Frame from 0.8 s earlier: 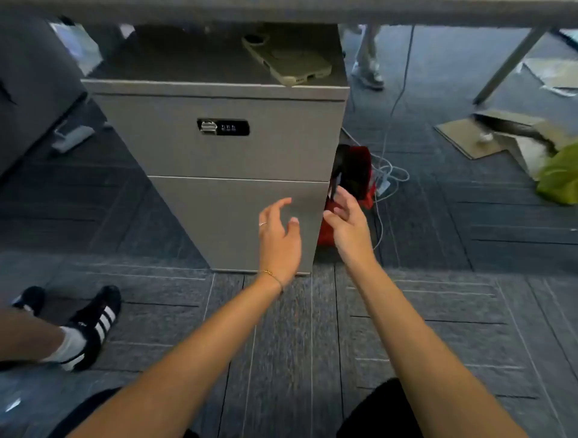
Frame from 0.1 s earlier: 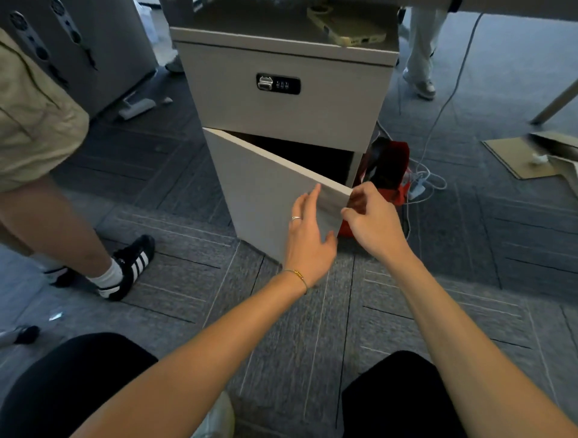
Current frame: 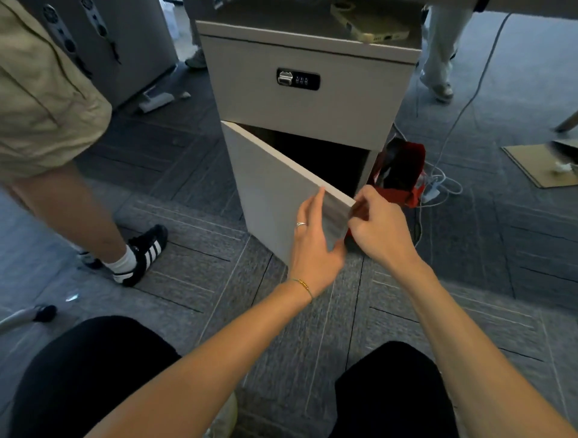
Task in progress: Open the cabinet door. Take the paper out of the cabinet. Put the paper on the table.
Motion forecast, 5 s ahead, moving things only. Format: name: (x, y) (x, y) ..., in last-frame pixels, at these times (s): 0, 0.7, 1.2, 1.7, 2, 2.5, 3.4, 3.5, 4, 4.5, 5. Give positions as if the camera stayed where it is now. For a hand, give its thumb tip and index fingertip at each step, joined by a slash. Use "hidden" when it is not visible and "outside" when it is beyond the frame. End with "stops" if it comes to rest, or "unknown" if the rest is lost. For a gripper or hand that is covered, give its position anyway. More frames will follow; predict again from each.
grey cabinet door: (275, 200) (227, 213) (205, 208) (195, 203) stops
stack of white paper: hidden (301, 210) (301, 210) (301, 210) (301, 210) (302, 212) (290, 245) (288, 248) (300, 262) (477, 138) hidden
left hand: (341, 241)/(321, 188) (223, 263)/(228, 221) (173, 240)/(169, 226) (256, 230)/(260, 219) (270, 246)/(275, 233) (285, 249)/(293, 219) (272, 272)/(275, 247) (272, 254)/(263, 230) (276, 265)/(272, 252) (366, 174)/(353, 153) unknown
right hand: (353, 221)/(352, 210) (239, 258)/(221, 262) (227, 244)/(194, 228) (293, 243)/(280, 226) (310, 253)/(312, 237) (310, 261)/(309, 237) (309, 257)/(306, 252) (310, 258)/(306, 253) (324, 286)/(325, 262) (509, 236)/(499, 188) unknown

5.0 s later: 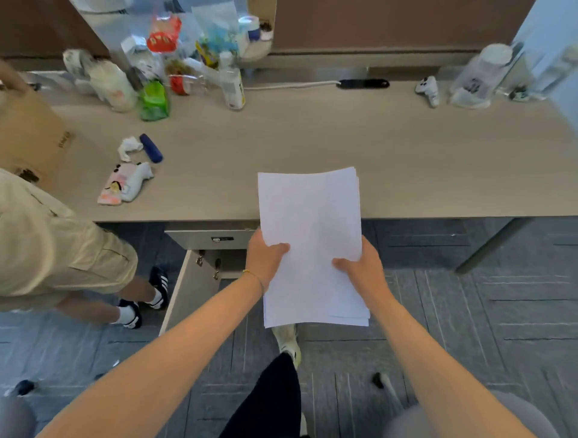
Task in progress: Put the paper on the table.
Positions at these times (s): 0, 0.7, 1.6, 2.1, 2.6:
stack of white paper: (312, 247) (320, 122) (321, 92) (303, 106) (297, 117)
left hand: (286, 246)/(282, 230) (295, 128)/(294, 118) (293, 107)/(294, 99) (273, 116)/(269, 105) (265, 120)/(263, 118)
right hand: (336, 262)/(340, 237) (351, 128)/(346, 119) (341, 117)/(339, 103) (328, 117)/(327, 104) (320, 117)/(317, 112)

